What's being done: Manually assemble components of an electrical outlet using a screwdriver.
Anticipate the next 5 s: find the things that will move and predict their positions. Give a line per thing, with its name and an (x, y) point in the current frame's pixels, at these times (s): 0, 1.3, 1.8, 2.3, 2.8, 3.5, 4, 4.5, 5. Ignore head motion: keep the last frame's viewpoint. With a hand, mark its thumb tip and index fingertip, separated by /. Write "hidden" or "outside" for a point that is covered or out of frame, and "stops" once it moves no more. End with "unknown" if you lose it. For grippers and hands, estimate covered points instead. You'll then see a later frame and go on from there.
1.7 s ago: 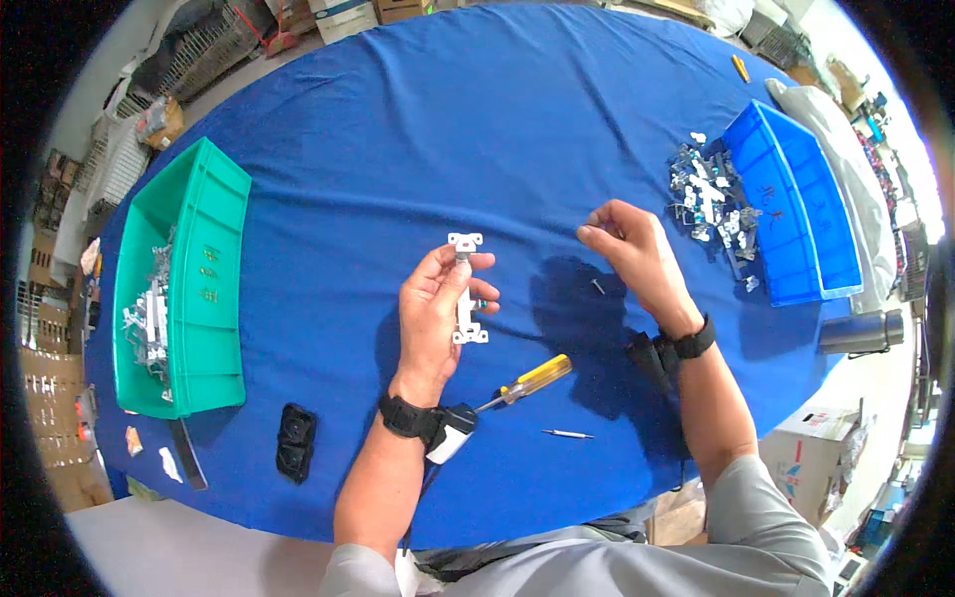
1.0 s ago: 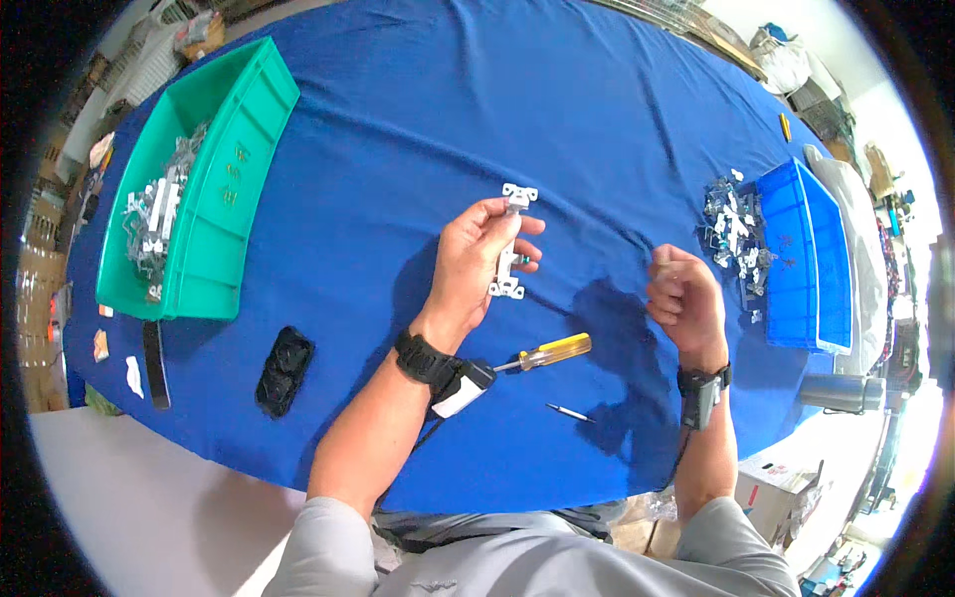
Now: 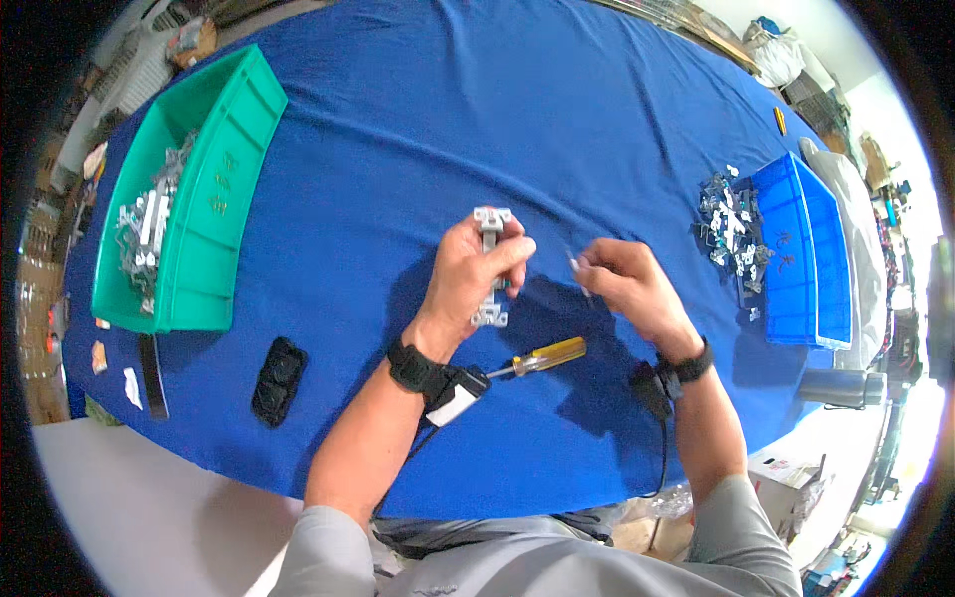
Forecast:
metal outlet mounting bracket: (489, 269) (505, 275) (487, 298) (491, 274) (495, 279) (495, 282) (483, 283) (470, 270) (462, 250)
thin silver pin tool: (579, 275) (557, 226) (546, 241) (551, 227) (555, 227) (546, 231) (540, 232) (530, 230) (521, 214)
left hand: (527, 238)/(527, 229) (504, 242)/(513, 221) (494, 268)/(496, 241) (499, 230)/(504, 225) (502, 239)/(509, 227) (500, 245)/(506, 229) (492, 243)/(497, 228) (479, 236)/(486, 226) (480, 222)/(483, 208)
right hand: (581, 274)/(585, 284) (577, 223)/(579, 229) (561, 245)/(566, 244) (569, 232)/(569, 232) (571, 230)/(572, 228) (555, 235)/(564, 249) (545, 240)/(556, 228) (534, 234)/(541, 223) (531, 215)/(533, 206)

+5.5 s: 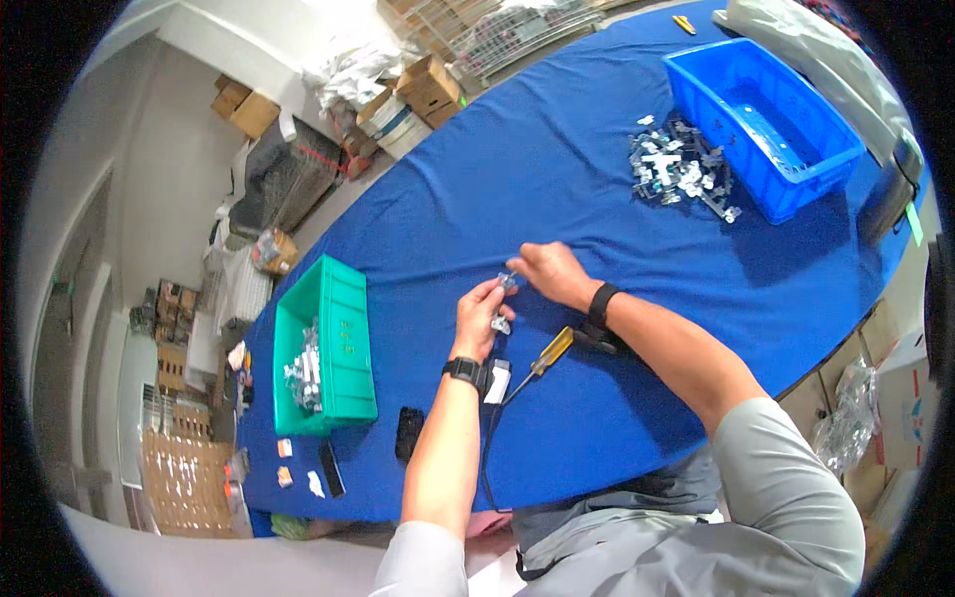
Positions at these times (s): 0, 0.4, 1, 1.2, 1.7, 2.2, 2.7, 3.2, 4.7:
metal outlet mounting bracket: (500, 306) (513, 303) (517, 301) (520, 299) (520, 294) (518, 310) (522, 318) stops
thin silver pin tool: (516, 273) (525, 267) (527, 267) (526, 265) (529, 262) (528, 273) stops
right hand: (510, 263)/(530, 266) (523, 266)/(538, 260) (524, 262)/(539, 260) (520, 264)/(536, 264) (528, 263)/(541, 258) (523, 270)/(547, 273) (536, 278)/(551, 277) (536, 278)/(547, 280) (535, 281)/(540, 274)

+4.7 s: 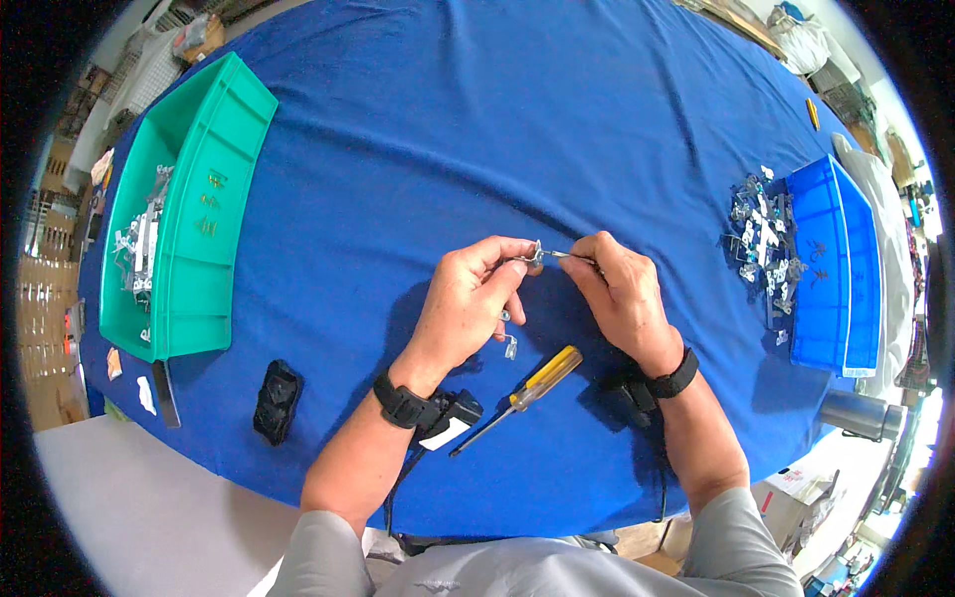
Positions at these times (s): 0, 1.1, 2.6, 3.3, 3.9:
metal outlet mounting bracket: (510, 301) (511, 301) (517, 299) (512, 292) (532, 267)
thin silver pin tool: (569, 257) (572, 254) (576, 248) (577, 246) (605, 232)
right hand: (568, 265)/(580, 260) (571, 253)/(584, 263) (577, 256)/(585, 257) (576, 254)/(586, 254) (604, 235)/(604, 240)

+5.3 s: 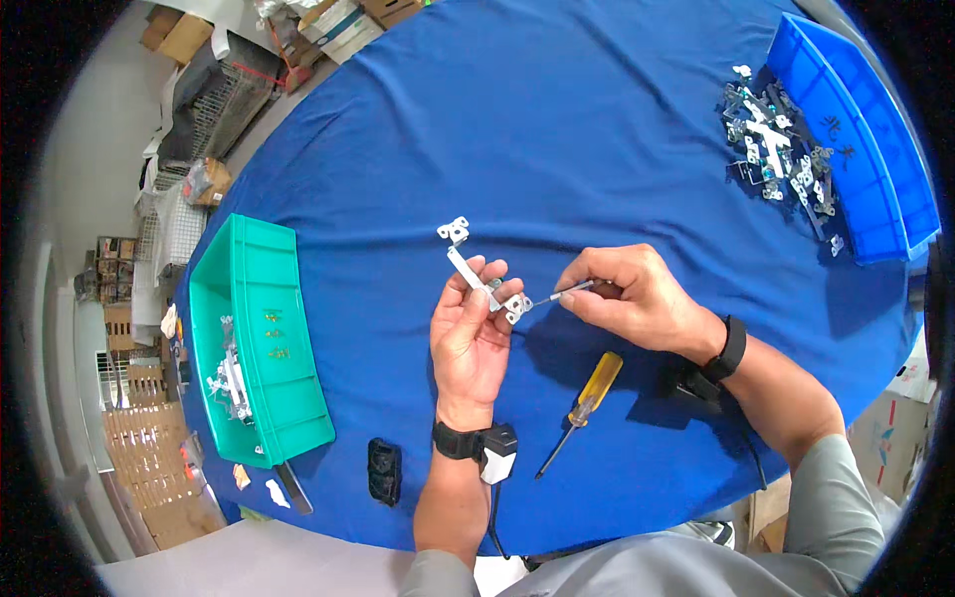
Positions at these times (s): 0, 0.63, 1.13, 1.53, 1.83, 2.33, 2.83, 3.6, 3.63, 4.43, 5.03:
metal outlet mounting bracket: (472, 276) (475, 277) (477, 277) (478, 276) (482, 276) (485, 277) (487, 277) (503, 277) stops
thin silver pin tool: (563, 294) (561, 300) (561, 293) (562, 298) (561, 303) (562, 304) (561, 305) (572, 309) (570, 307) (582, 303) (585, 295)
left hand: (474, 292)/(475, 261) (479, 293)/(479, 260) (480, 292)/(480, 261) (481, 292)/(481, 261) (488, 293)/(485, 260) (492, 293)/(488, 260) (493, 294)/(492, 261) (498, 290)/(506, 263) (498, 289)/(507, 263) (514, 297)/(507, 263) (505, 288)/(504, 258)
right hand: (570, 297)/(571, 293) (564, 306)/(566, 298) (567, 301)/(568, 296) (566, 305)/(567, 300) (566, 306)/(570, 302) (561, 299)/(593, 308) (562, 303)/(579, 309) (569, 318)/(577, 304) (568, 317)/(577, 305) (571, 285)/(598, 321) (573, 292)/(593, 301)

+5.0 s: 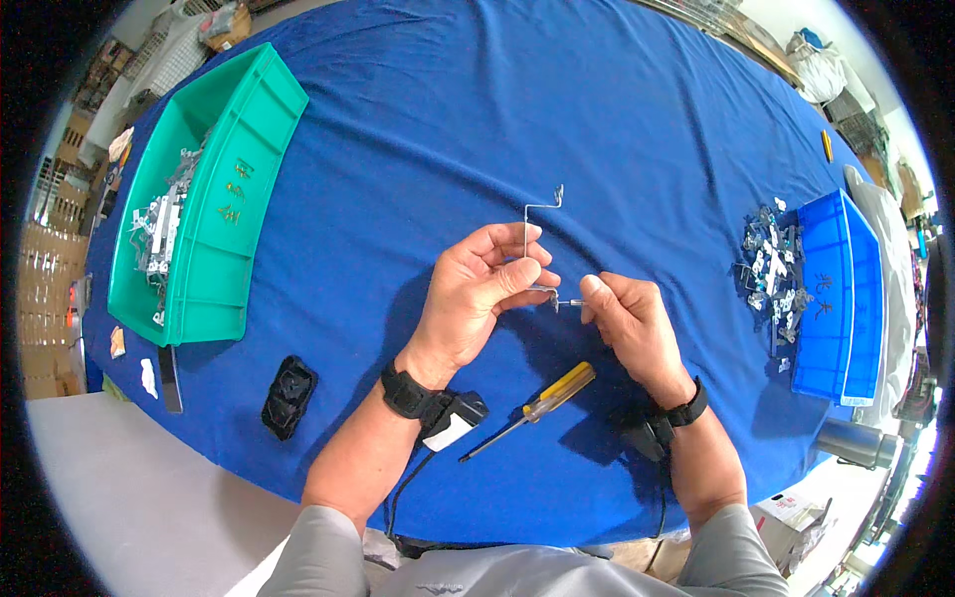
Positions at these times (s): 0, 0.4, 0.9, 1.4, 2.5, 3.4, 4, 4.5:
right hand: (578, 295)/(588, 311) (578, 300)/(591, 303) (577, 306)/(590, 303) (573, 303)/(589, 310) (575, 309)/(592, 313) (576, 298)/(591, 314) (577, 310)/(591, 333) (576, 303)/(591, 319)

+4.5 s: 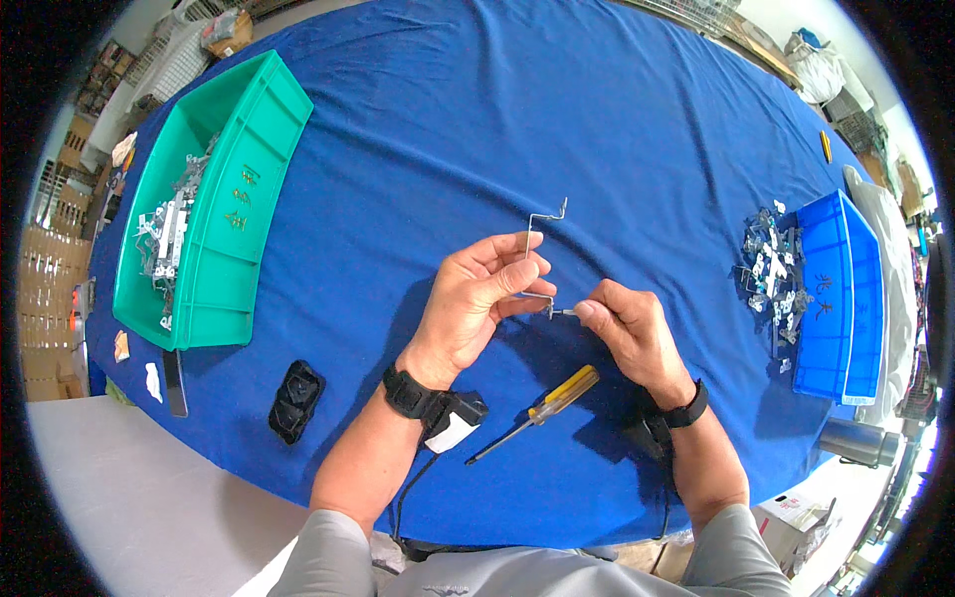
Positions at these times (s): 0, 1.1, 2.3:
left hand: (526, 260)/(536, 240) (522, 258)/(531, 235) (509, 247)/(521, 229)

